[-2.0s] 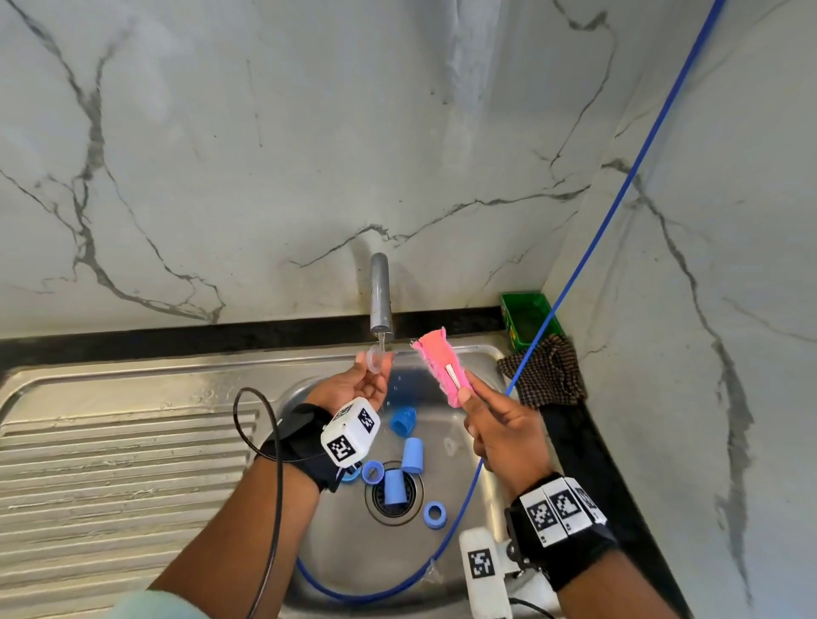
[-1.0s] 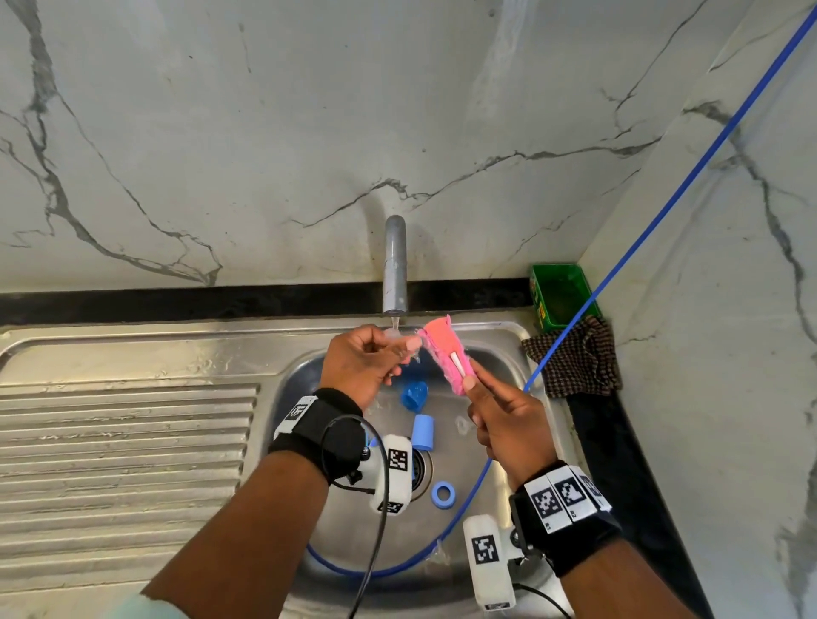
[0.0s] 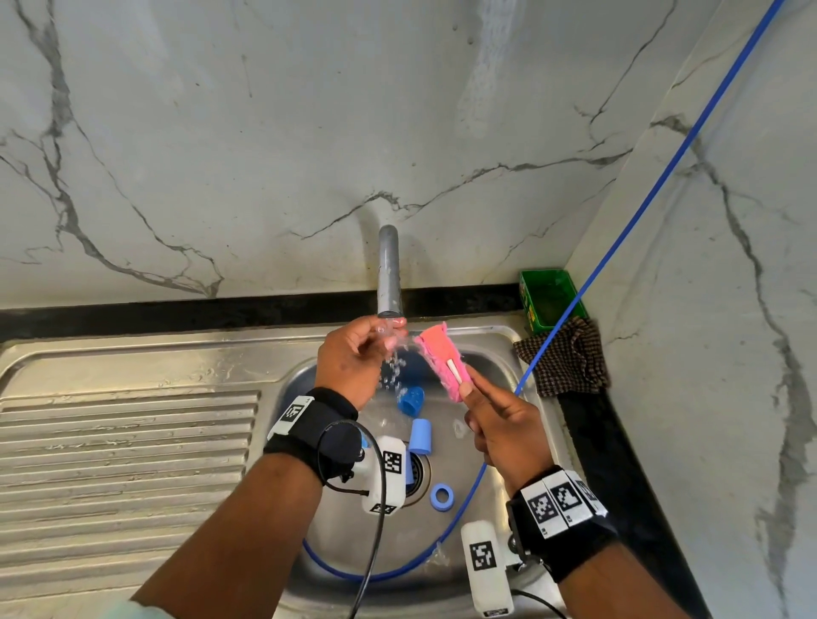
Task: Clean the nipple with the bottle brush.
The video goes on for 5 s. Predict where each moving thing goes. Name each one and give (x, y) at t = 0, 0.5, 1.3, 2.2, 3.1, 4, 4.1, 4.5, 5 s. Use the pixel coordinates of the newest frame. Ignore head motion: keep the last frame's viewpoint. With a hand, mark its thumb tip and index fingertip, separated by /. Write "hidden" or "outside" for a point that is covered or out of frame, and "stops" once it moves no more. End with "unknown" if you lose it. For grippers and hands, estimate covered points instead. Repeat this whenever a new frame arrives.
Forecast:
pink sponge bottle brush: (446, 361) (448, 362) (454, 363) (444, 391) (358, 425) (384, 413) (404, 406) (484, 387) (519, 390)
clear silicone nipple: (392, 336) (396, 334) (393, 334) (382, 382) (230, 403) (186, 363) stops
left hand: (394, 341)/(402, 328) (397, 343)/(408, 330) (381, 319)/(412, 341) (395, 392)/(389, 380) (244, 403)/(237, 397) (240, 372)/(222, 348) (291, 387)/(285, 369) (433, 453)/(432, 446) (468, 418)/(452, 425)
right hand: (470, 382)/(468, 359) (471, 382)/(469, 360) (478, 384)/(475, 363) (474, 414)/(467, 388) (386, 444)/(380, 424) (408, 431)/(404, 411) (428, 425)/(423, 406) (505, 407)/(501, 389) (540, 413)/(538, 392)

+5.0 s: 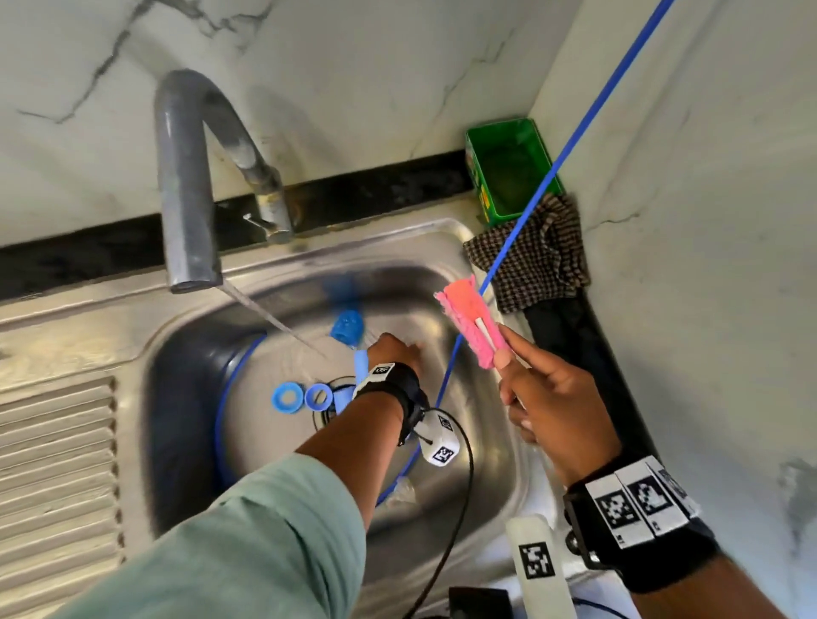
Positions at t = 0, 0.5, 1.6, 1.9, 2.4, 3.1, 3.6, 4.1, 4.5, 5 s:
pink sponge bottle brush: (474, 323) (443, 334) (351, 437) (381, 395) (306, 398) (157, 543) (78, 589) (153, 554) (222, 539) (183, 545)
clear silicone nipple: (382, 369) (360, 373) (266, 330) (278, 324) (300, 419) (141, 590) (171, 573) (199, 559) (284, 558) (228, 540)
left hand: (419, 339)/(402, 346) (357, 381)/(366, 380) (270, 324)/(290, 340) (274, 322)/(302, 326) (286, 402)/(316, 389) (180, 548)/(183, 569) (150, 556)/(156, 526) (215, 501)/(237, 511) (292, 489)/(312, 511) (254, 504)/(274, 477)
right hand: (502, 351)/(499, 322) (477, 369)/(473, 334) (408, 484)/(393, 441) (430, 440)/(419, 393) (364, 446)/(344, 378) (253, 595)/(176, 541) outside (283, 585)/(196, 537) (326, 565)/(257, 513) (268, 585)/(227, 505)

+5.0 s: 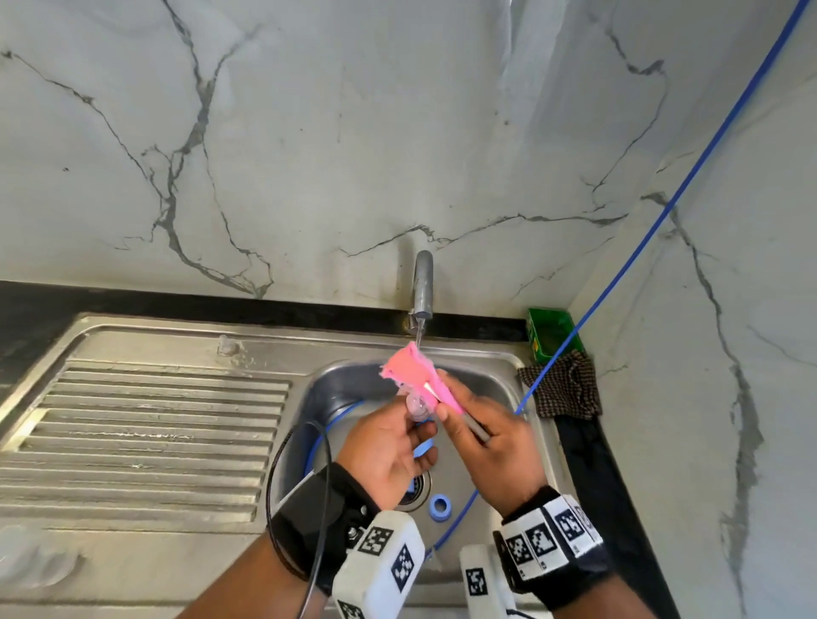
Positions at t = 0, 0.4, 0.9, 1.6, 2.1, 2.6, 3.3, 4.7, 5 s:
pink sponge bottle brush: (421, 380) (414, 388) (447, 368) (425, 374) (436, 405) (474, 403) (439, 347) (397, 392) (433, 378)
clear silicone nipple: (417, 405) (400, 406) (425, 410) (401, 377) (414, 378) (421, 389) (433, 397) hidden (421, 410)
left hand: (426, 401)/(433, 395) (413, 404)/(420, 406) (427, 402)/(431, 402) (421, 376)/(432, 373) (422, 391)/(438, 387) (433, 388)/(447, 387) (434, 383)/(448, 399) (422, 393)/(434, 389) (430, 409)/(433, 404)
right hand: (442, 410)/(443, 368) (436, 420)/(445, 375) (462, 408)/(472, 362) (448, 412)/(447, 369) (460, 429)/(454, 389) (495, 422)/(495, 382) (459, 387)/(461, 346) (430, 407)/(428, 369) (459, 406)/(461, 365)

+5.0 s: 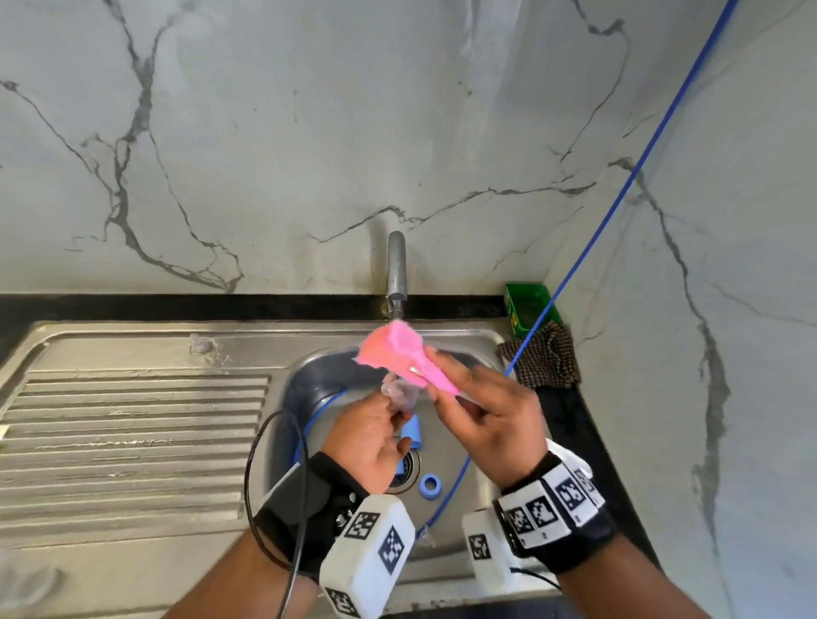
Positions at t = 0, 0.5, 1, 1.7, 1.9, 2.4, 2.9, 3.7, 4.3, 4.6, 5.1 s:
pink sponge bottle brush: (408, 359) (485, 346) (413, 366) (406, 362) (415, 354) (382, 373) (347, 381) (358, 365) (322, 376) (328, 376) (458, 340)
clear silicone nipple: (400, 392) (411, 368) (397, 391) (405, 390) (417, 387) hidden hidden (374, 402) (373, 390) (372, 385) (372, 378)
left hand: (409, 390)/(412, 385) (401, 355)/(423, 370) (407, 412)/(398, 384) (400, 393)/(398, 382) (402, 385)/(418, 383) (389, 383)/(401, 404) (367, 393)/(372, 414) (369, 399)/(363, 420) (359, 397)/(350, 419) (364, 397)/(354, 418) (363, 368)/(370, 396)
right hand: (436, 385)/(435, 343) (498, 388)/(502, 350) (436, 404)/(431, 362) (426, 397)/(429, 355) (434, 390)/(436, 345) (420, 396)/(411, 357) (384, 407)/(376, 365) (383, 395)/(380, 352) (362, 401)/(353, 366) (370, 399)/(364, 364) (464, 358)/(453, 347)

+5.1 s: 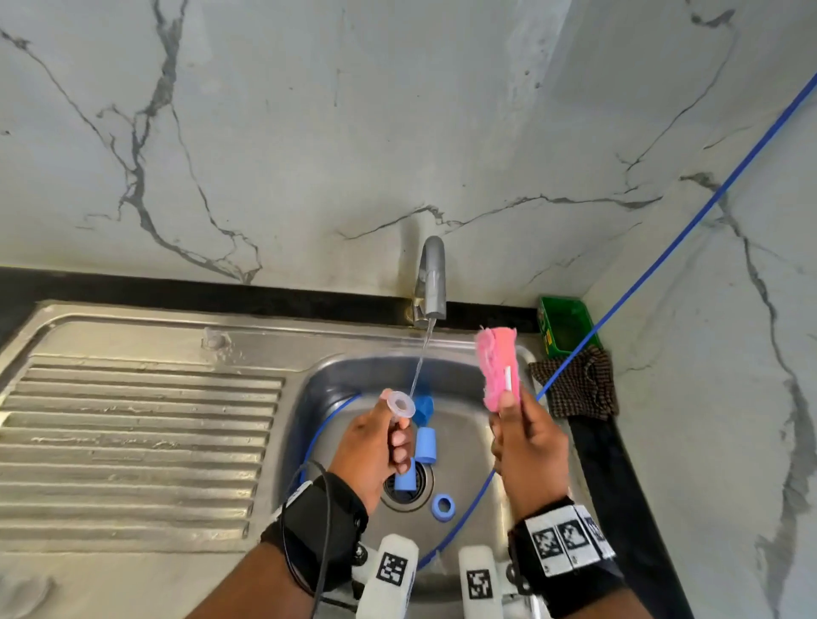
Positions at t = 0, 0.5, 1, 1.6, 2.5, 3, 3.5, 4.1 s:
pink sponge bottle brush: (500, 370) (478, 364) (474, 361) (490, 368) (484, 375) (477, 375) (480, 378) (488, 382)
clear silicone nipple: (401, 405) (425, 355) (430, 343) (431, 342) (425, 337) (425, 347) (441, 353) (429, 335)
left hand: (390, 391)/(398, 426) (419, 362)/(423, 360) (434, 355)/(432, 338) (445, 355)/(432, 335) (429, 346)/(426, 331) (438, 352)/(424, 355) (440, 355)/(440, 346) (444, 345)/(430, 341)
right hand: (506, 392)/(494, 377) (489, 381)/(477, 368) (486, 376)/(478, 360) (500, 388)/(493, 366) (495, 392)/(486, 373) (487, 389)/(477, 377) (491, 393)/(482, 378) (501, 401)/(492, 381)

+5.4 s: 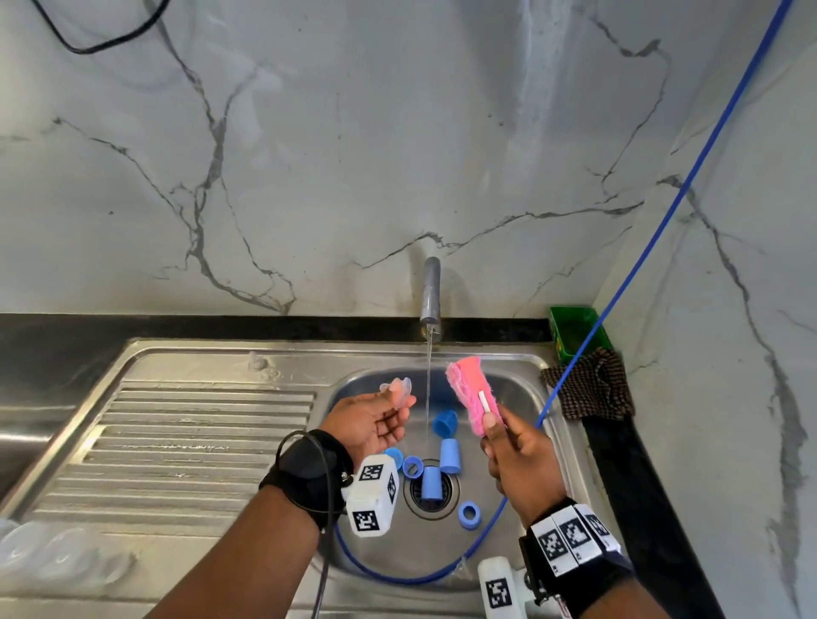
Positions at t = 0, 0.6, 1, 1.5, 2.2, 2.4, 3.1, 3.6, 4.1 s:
pink sponge bottle brush: (476, 396) (431, 404) (425, 405) (444, 403) (509, 429) (518, 424) (500, 387) (489, 382) (496, 391)
clear silicone nipple: (400, 389) (328, 378) (308, 357) (310, 358) stops
clear silicone nipple: (465, 569) (465, 569) (465, 569) (465, 569) (465, 569) (465, 569) (442, 464) (420, 394) (432, 378)
left hand: (398, 388)/(413, 399) (334, 379)/(331, 372) (304, 358)/(312, 355) (336, 370)/(328, 355) (465, 527)/(471, 530) (473, 547)/(471, 548) (441, 458)/(444, 469) (420, 394)/(426, 398) (424, 376)/(433, 385)
right hand: (488, 413)/(474, 402) (445, 425)/(441, 403) (437, 423)/(432, 404) (458, 424)/(451, 401) (526, 451)/(527, 426) (534, 443)/(533, 422) (516, 405)/(508, 386) (508, 406)/(501, 381) (512, 417)/(511, 383)

